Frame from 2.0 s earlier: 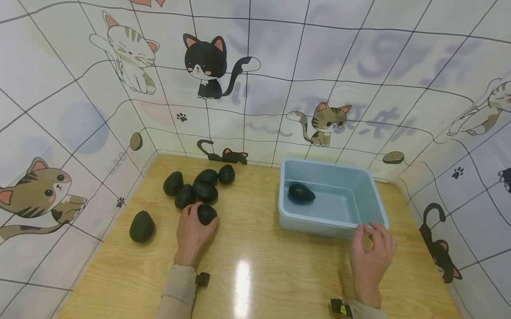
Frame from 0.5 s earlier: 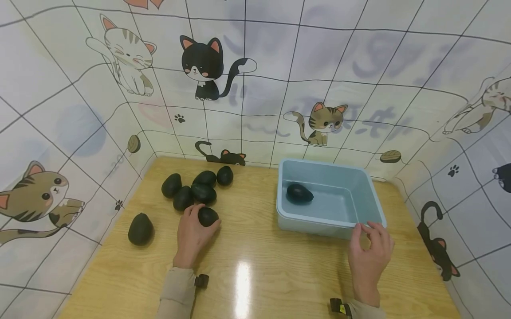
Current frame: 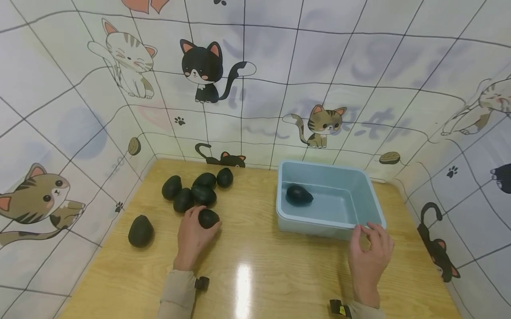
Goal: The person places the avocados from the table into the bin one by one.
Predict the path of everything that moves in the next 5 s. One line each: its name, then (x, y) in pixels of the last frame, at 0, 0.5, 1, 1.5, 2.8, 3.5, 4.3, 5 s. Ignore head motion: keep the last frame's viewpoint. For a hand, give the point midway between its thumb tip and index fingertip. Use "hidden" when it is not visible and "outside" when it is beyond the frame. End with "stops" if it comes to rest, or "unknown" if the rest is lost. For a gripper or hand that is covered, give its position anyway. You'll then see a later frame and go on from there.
dark green avocado: (208, 218) (212, 218) (216, 218) (217, 216) (224, 211) (226, 209) (234, 209) (242, 208)
left hand: (215, 215) (219, 215) (222, 215) (225, 212) (232, 207) (235, 205) (243, 206) (250, 205)

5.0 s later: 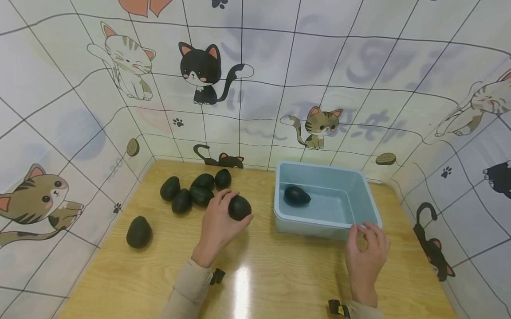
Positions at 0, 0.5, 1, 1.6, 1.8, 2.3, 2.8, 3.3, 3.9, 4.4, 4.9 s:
dark green avocado: (240, 208) (243, 204) (247, 196) (256, 190) (259, 185) (267, 181) (272, 182) (276, 183) (287, 184) (290, 183) (295, 182)
left hand: (248, 205) (252, 201) (256, 192) (266, 187) (269, 183) (277, 179) (281, 179) (287, 181) (296, 183) (299, 181) (304, 180)

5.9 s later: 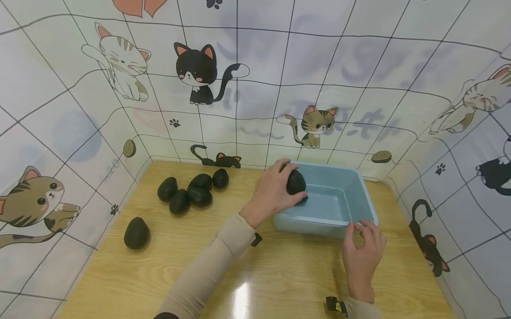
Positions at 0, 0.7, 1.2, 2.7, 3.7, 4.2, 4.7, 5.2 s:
dark green avocado: (295, 183) (285, 200) stops
left hand: (305, 180) (299, 178) (295, 178) (282, 184) (270, 188) (265, 190) (258, 192) (252, 194)

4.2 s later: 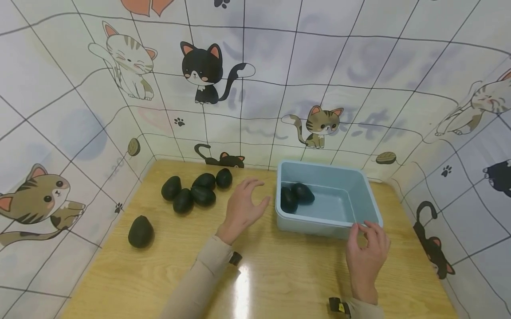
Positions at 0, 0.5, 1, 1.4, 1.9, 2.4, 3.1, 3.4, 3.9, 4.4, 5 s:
left hand: (269, 190) (262, 192) (256, 194) (251, 195) (245, 196) (238, 196) (230, 195) (227, 195) (223, 195) (220, 194) (216, 194)

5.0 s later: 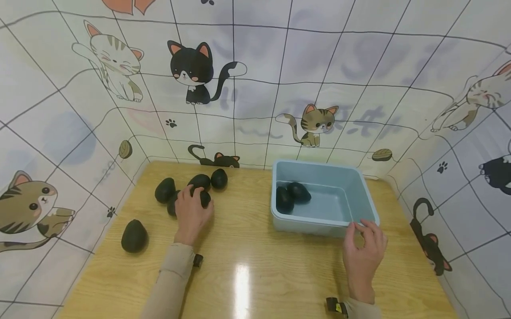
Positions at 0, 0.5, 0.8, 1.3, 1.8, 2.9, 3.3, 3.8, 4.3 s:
dark green avocado: (200, 198) (200, 198) (201, 199) (209, 205) (214, 207) (214, 205) (216, 203) (220, 200) (223, 199)
left hand: (210, 195) (208, 195) (208, 196) (216, 201) (222, 204) (222, 202) (225, 201) (229, 198) (232, 196)

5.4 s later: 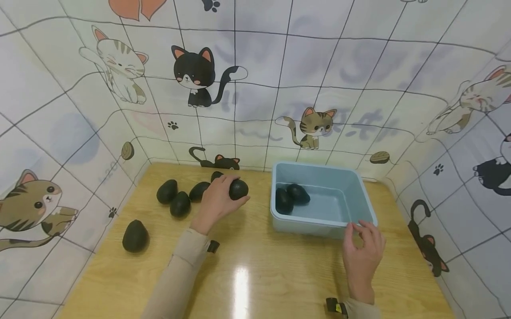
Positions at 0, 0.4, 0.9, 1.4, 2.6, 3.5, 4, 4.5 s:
dark green avocado: (237, 190) (246, 191) (254, 193) (262, 193) (293, 195) (302, 199) (306, 217) (306, 217)
left hand: (248, 187) (256, 189) (265, 191) (273, 190) (302, 193) (312, 195) (303, 194) (293, 195)

